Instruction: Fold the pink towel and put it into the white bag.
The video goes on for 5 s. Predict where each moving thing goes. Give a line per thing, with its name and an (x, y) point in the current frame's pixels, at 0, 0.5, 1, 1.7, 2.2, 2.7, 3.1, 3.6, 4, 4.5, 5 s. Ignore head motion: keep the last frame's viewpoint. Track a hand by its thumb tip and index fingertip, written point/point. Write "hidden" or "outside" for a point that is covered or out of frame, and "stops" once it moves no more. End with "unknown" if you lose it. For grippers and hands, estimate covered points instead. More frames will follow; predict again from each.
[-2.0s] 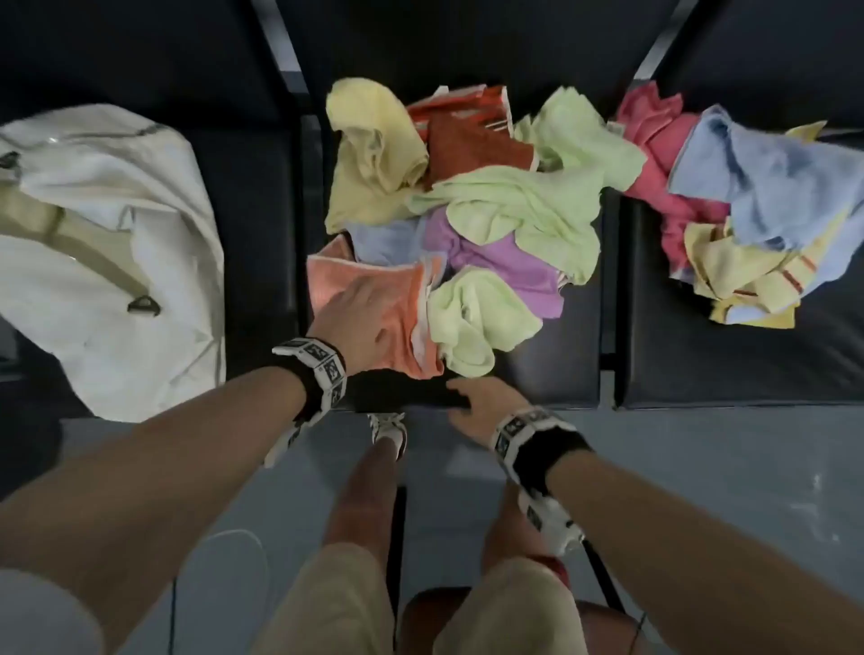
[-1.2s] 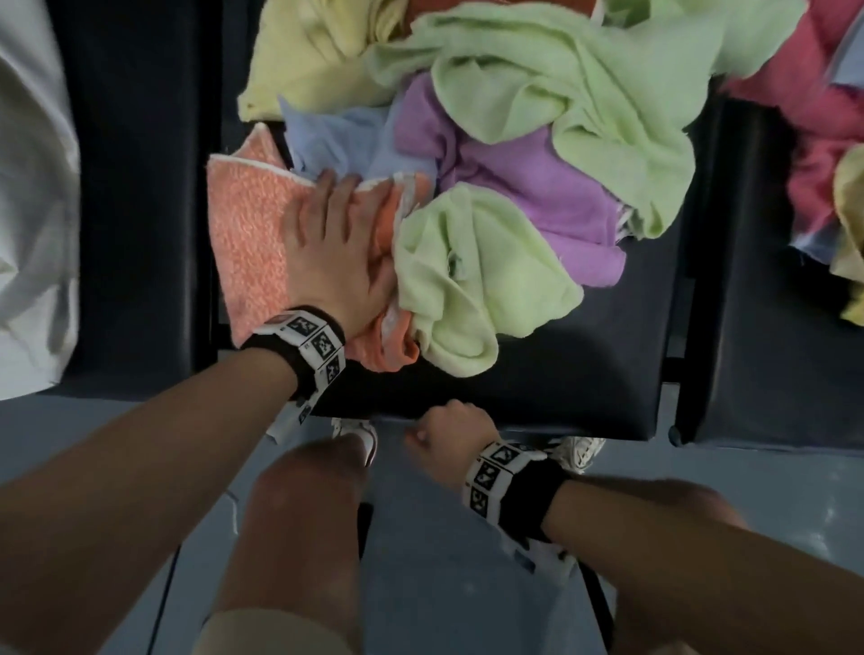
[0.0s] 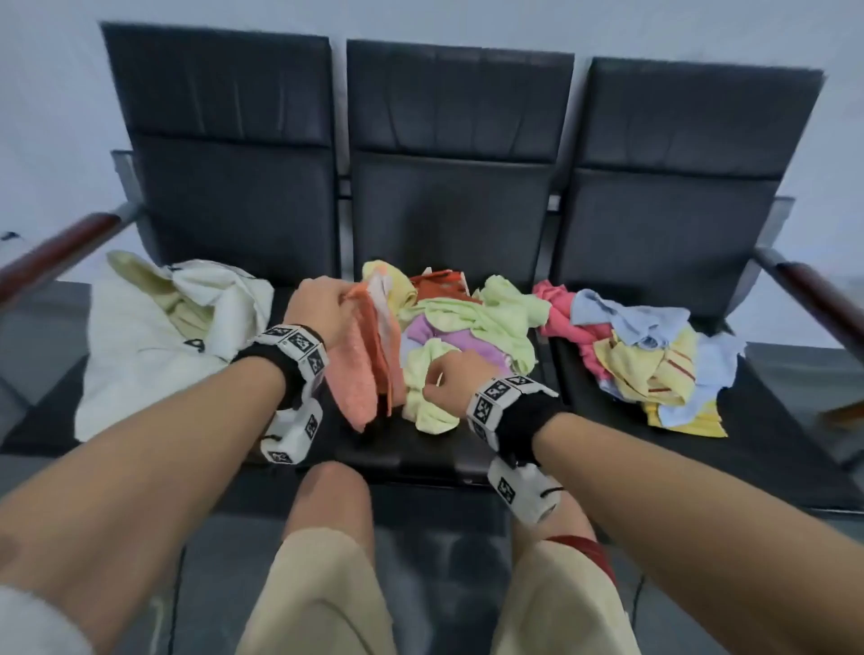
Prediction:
pink towel: (365, 351) (404, 329) (395, 337) (406, 329) (481, 381) (508, 371) (472, 340) (443, 336) (424, 268) (455, 220) (442, 306)
left hand: (365, 289)/(366, 300) (398, 180)/(406, 183) (364, 174)/(368, 209) (322, 263)/(336, 270) (369, 237)/(368, 243) (476, 342)/(457, 295) (465, 358)/(468, 355) (448, 296)/(459, 292) (397, 190)/(421, 188) (451, 18)/(472, 24) (427, 162)/(423, 195)
right hand: (427, 387)/(431, 392) (430, 313)/(436, 302) (479, 232)/(473, 253) (477, 200)/(494, 207) (556, 230)/(548, 257) (512, 248)/(522, 233) (465, 216)/(456, 196) (452, 225)/(456, 239) (488, 242)/(472, 270) (471, 196)/(459, 218) (481, 211)/(461, 248)

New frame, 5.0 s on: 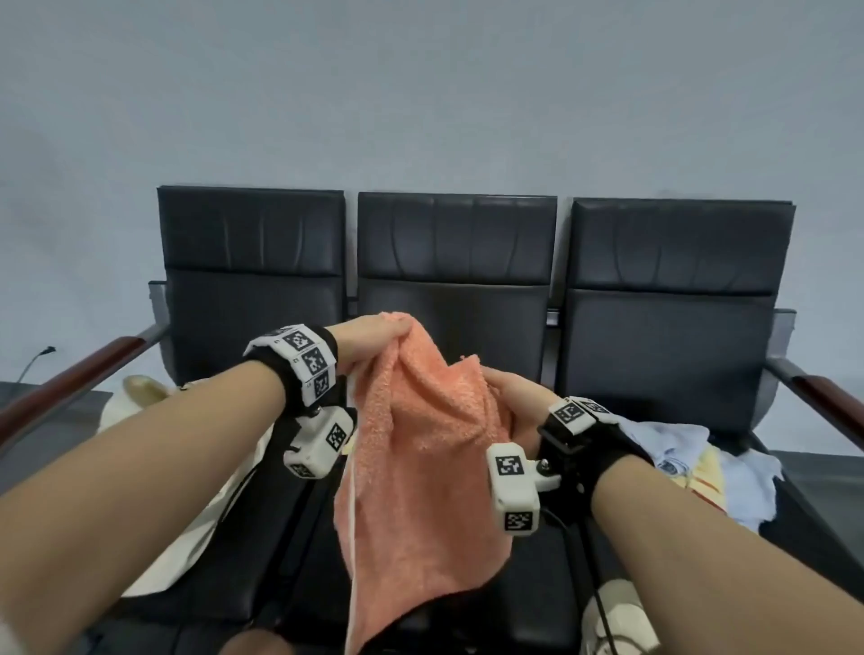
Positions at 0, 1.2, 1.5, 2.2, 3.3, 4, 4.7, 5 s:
pink towel: (421, 466) (419, 471) (426, 476) (425, 470) (432, 470) (451, 469) (436, 490) (438, 490)
left hand: (412, 314)/(411, 340) (354, 350)/(334, 374) (359, 351)/(339, 371) (334, 356)/(343, 361) (326, 365)/(334, 369) (334, 364)/(338, 381) (325, 377)/(321, 362) (320, 401)/(320, 378)
right hand: (464, 358)/(446, 394) (534, 386)/(538, 372) (532, 374)/(544, 368) (536, 391)/(539, 358) (556, 379)/(571, 349) (560, 384)/(574, 369) (569, 411)/(571, 392) (593, 420)/(586, 408)

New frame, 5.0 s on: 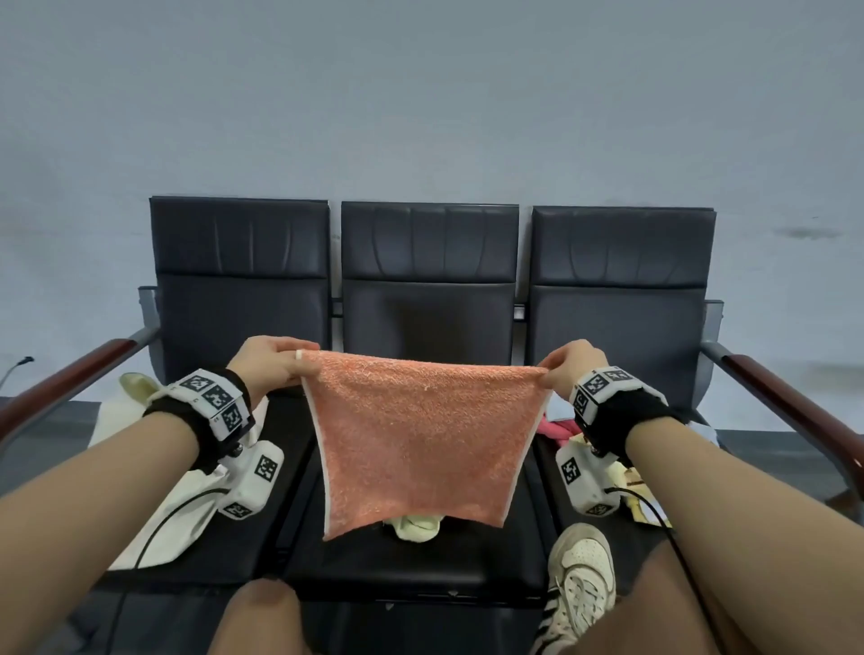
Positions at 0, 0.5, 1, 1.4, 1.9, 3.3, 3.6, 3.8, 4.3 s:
pink towel: (421, 439) (430, 453) (434, 369) (433, 327) (429, 459) (405, 490) (406, 487) (411, 472) (442, 453)
left hand: (321, 369)/(320, 351) (303, 337)/(303, 335) (335, 317)/(337, 308) (345, 323)/(346, 314) (345, 505)/(343, 506) (362, 490)/(338, 498) (362, 488)/(347, 500) (378, 487)/(369, 498) (468, 511)/(468, 508)
right hand: (545, 378)/(539, 369) (576, 346)/(565, 352) (535, 287)/(519, 297) (528, 305)/(516, 305) (521, 516)/(514, 514) (362, 429)/(384, 421) (370, 431)/(376, 427) (380, 399)/(391, 397) (467, 397)/(477, 402)

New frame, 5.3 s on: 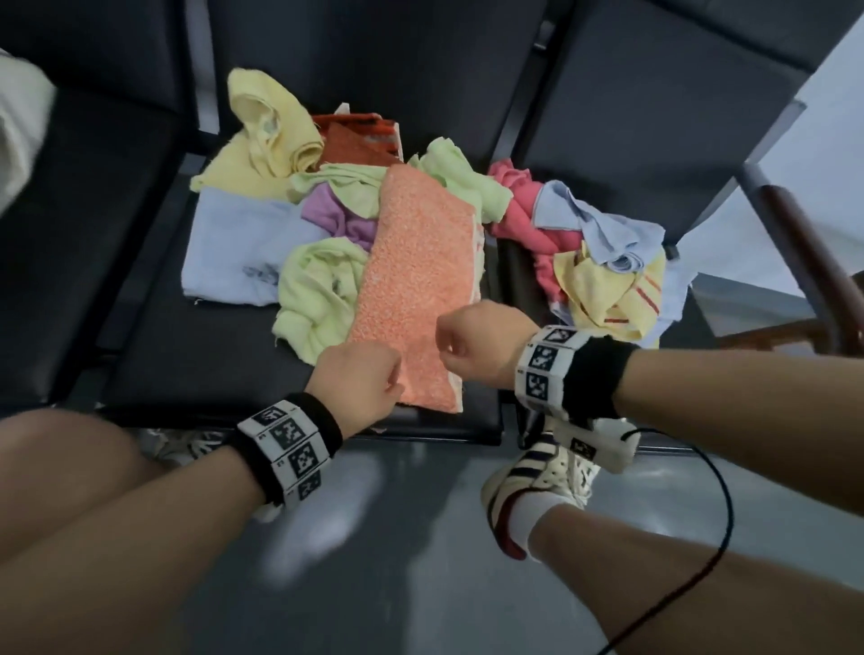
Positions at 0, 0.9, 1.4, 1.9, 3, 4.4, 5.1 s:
pink towel: (419, 281) (417, 289) (414, 304) (417, 301) (416, 296) (418, 311) (415, 327)
left hand: (406, 373)/(394, 374) (347, 406)/(367, 396) (375, 404)/(369, 412) (373, 393)/(377, 396) (356, 406)/(376, 396) (383, 400)/(390, 395) (388, 392)/(400, 383)
right hand: (443, 351)/(442, 349) (427, 399)/(419, 387) (435, 410)/(416, 390) (426, 402)/(421, 396) (419, 409)/(415, 392) (420, 420)/(422, 392) (430, 421)/(423, 384)

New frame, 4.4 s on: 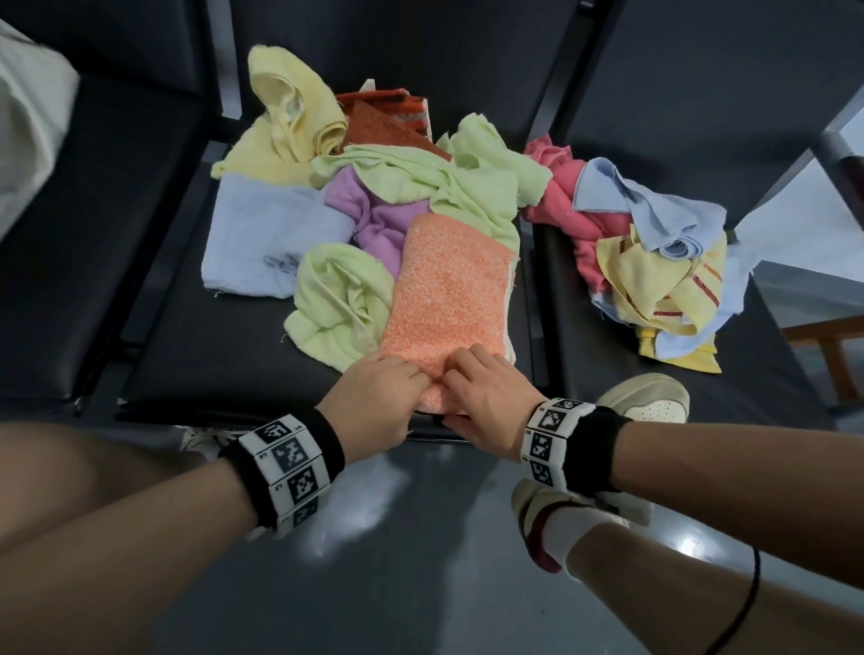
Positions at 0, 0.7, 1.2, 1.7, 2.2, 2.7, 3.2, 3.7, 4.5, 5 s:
pink towel: (450, 304) (446, 321) (450, 323) (449, 342) (452, 353) (439, 359) (432, 369) (432, 375) (444, 330) (429, 221)
left hand: (412, 400)/(418, 395) (417, 392)/(429, 382) (415, 396)/(418, 381) (426, 411)/(429, 381) (431, 416)/(440, 392) (433, 406)/(420, 370) (432, 392)/(412, 352) (421, 405)/(406, 362) (412, 324)/(391, 354) (495, 151)/(419, 151)
right hand: (450, 422)/(453, 391) (462, 423)/(454, 384) (451, 412)/(448, 378) (451, 409)/(439, 368) (457, 434)/(456, 391) (452, 412)/(456, 388) (455, 411)/(450, 373) (454, 410)/(448, 358) (454, 351)/(471, 314) (395, 223)/(433, 176)

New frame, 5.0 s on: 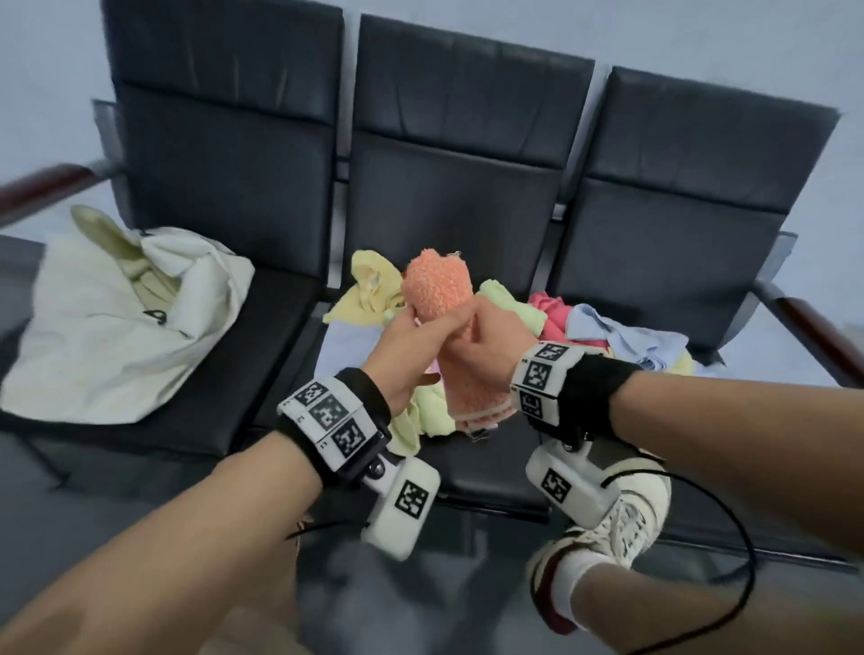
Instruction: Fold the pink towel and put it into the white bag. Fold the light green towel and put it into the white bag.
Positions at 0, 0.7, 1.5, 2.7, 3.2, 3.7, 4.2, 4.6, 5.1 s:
pink towel: (452, 331) (226, 252) (77, 267) (152, 309) (114, 325) (121, 317) (99, 280) stops
white bag: (124, 324) (124, 324) (150, 304) (132, 355) (148, 351) (138, 351) (125, 357) (133, 349) (161, 338)
left hand: (473, 304)/(448, 304) (244, 239)/(223, 242) (97, 263)/(66, 294) (190, 325)/(180, 339) (117, 342)/(86, 361) (139, 355)/(91, 335) (154, 421)/(93, 443) (174, 438)/(152, 419) (181, 385)/(162, 362)
right hand: (437, 331)/(454, 314) (284, 313)/(286, 272) (172, 378)/(165, 376) (223, 387)/(205, 345) (252, 345)/(261, 352) (239, 333)/(218, 328) (256, 313)/(236, 315) (237, 288)/(225, 289) (327, 286)/(313, 276)

